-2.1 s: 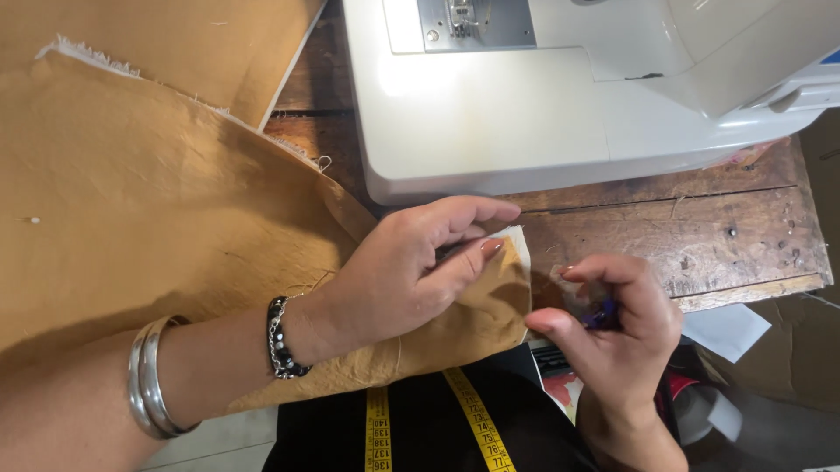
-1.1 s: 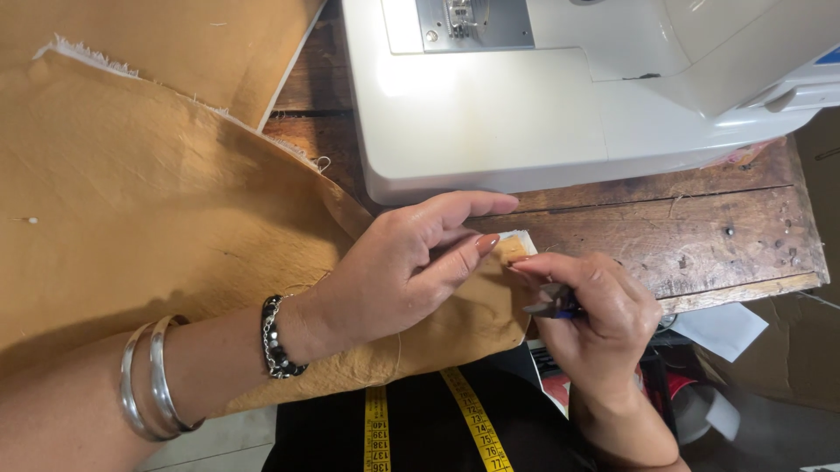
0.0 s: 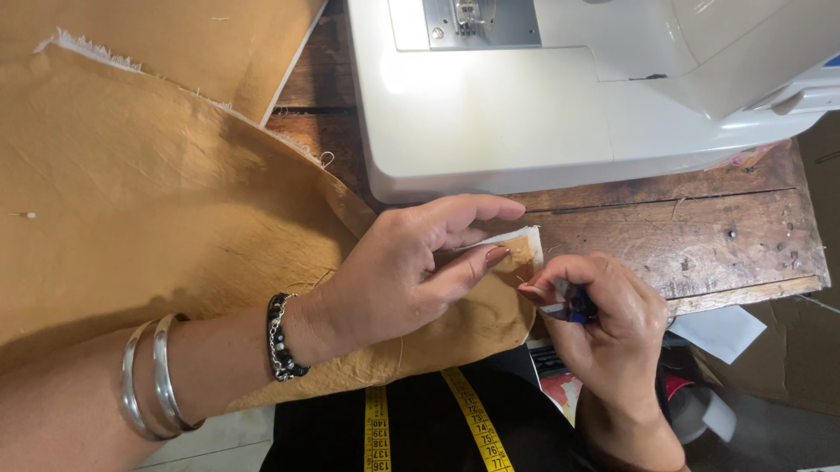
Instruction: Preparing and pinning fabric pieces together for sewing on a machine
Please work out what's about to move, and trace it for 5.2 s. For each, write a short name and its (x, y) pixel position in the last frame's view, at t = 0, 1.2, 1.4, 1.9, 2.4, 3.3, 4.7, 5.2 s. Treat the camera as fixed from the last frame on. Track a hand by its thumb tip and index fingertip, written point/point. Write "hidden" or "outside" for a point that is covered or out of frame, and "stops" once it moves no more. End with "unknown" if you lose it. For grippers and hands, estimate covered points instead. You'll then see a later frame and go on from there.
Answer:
blue thread snips: (575, 304) (584, 285) (626, 279) (609, 297) (589, 285) (618, 283) (560, 291) (551, 285)
left hand: (493, 258)/(520, 214) (500, 272)/(525, 233) (502, 266)/(522, 229) (503, 268)/(528, 232) (509, 271)/(531, 236) (500, 266)/(528, 229) (503, 257)/(527, 220) (501, 258)/(526, 224)
right hand: (536, 279)/(540, 286) (539, 257)/(547, 251) (587, 242)/(593, 246) (542, 294)/(589, 263) (533, 281)/(578, 246) (571, 270)/(616, 247) (551, 304)/(557, 273) (542, 294)/(544, 278)

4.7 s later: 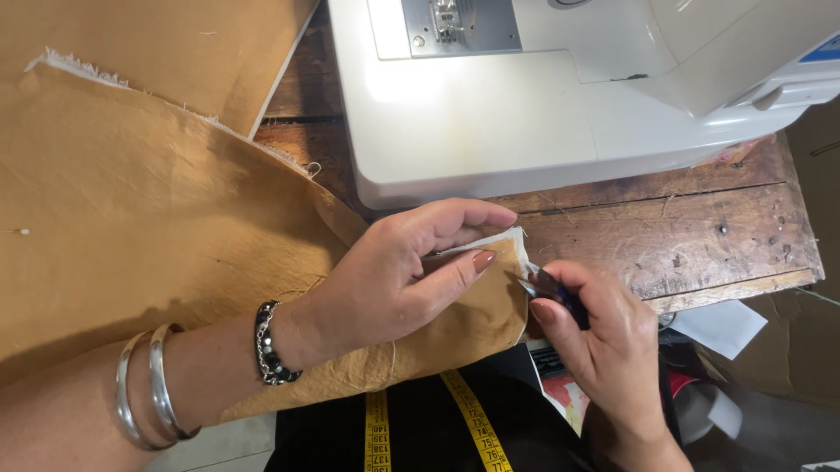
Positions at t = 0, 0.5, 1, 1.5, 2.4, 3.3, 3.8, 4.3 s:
tan fabric piece with white lining: (201, 244) (201, 242) (200, 242) (199, 243) (154, 248) (310, 327) (281, 356) outside
blue thread snips: (554, 291) (544, 286) (541, 278) (558, 277) (637, 254) stops
left hand: (489, 260)/(513, 223) (488, 261)/(513, 227) (487, 261)/(512, 227) (488, 260)/(512, 226) (501, 319)/(546, 259) (75, 193)/(48, 154) outside unknown
right hand: (542, 305)/(549, 274) (533, 295)/(535, 279) (528, 287)/(533, 271) (548, 281)/(548, 280) (531, 362)/(566, 215) (662, 260)/(672, 252) (641, 306)/(633, 295) (416, 469)/(406, 461)

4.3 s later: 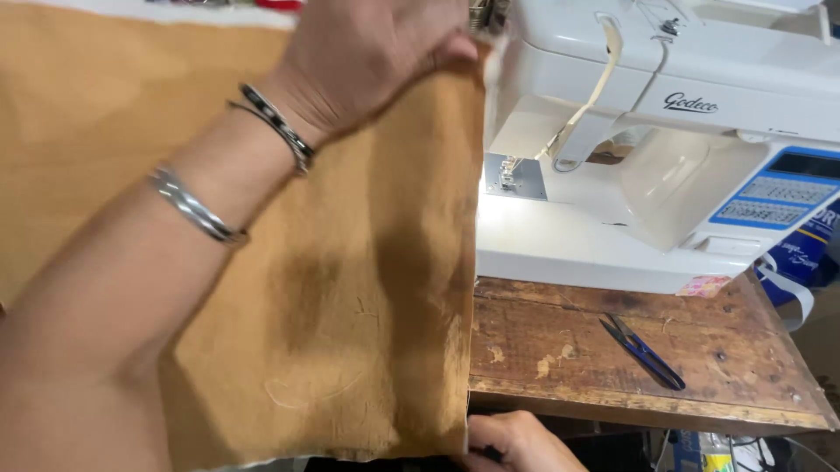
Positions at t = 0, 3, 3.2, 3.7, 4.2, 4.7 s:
tan fabric piece with white lining: (282, 262) (376, 313) (366, 304) (353, 284) (345, 288) (338, 273)
left hand: (489, 54)/(451, 22) (466, 289)/(461, 261) (437, 219)/(432, 184) (350, 191)/(347, 158) (283, 200)/(270, 172) (216, 166)/(211, 150)
right hand: (445, 450)/(437, 453) (623, 410)/(612, 410) (606, 386)/(601, 380) (509, 263)/(498, 224) (511, 265)/(503, 229) (510, 271)/(501, 231)

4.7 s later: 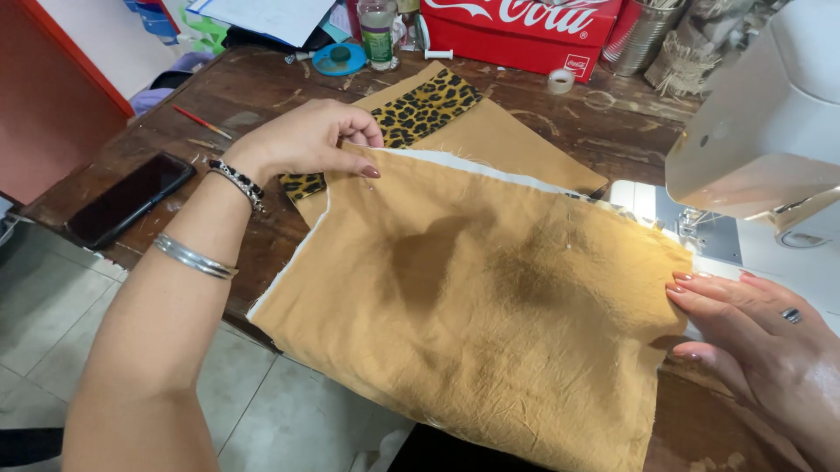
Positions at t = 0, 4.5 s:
tan fabric piece with white lining: (472, 302) (447, 338)
left hand: (377, 176)/(375, 160) (305, 431)/(307, 433)
right hand: (680, 345)/(677, 294) (740, 379)/(737, 412)

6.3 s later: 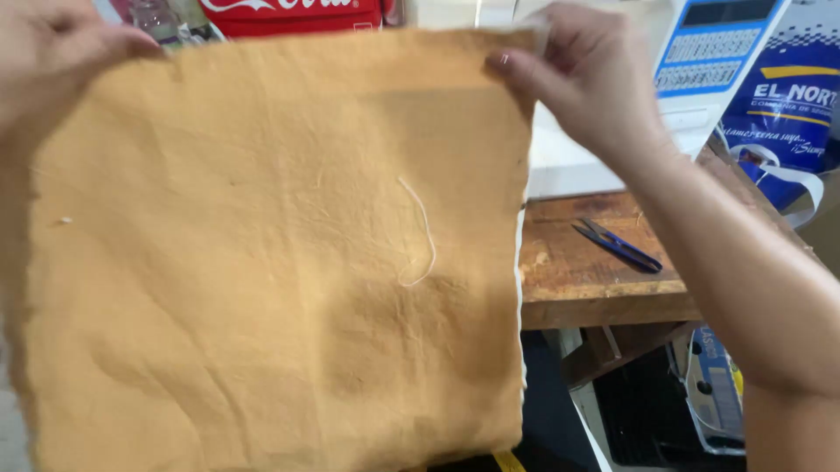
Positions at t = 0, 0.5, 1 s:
tan fabric piece with white lining: (282, 256) (305, 232) (291, 203)
left hand: (189, 53)/(125, 88) (267, 134)/(232, 147) (452, 177)/(437, 122)
right hand: (496, 57)/(529, 66) (456, 124)/(485, 139) (461, 131)/(478, 127)

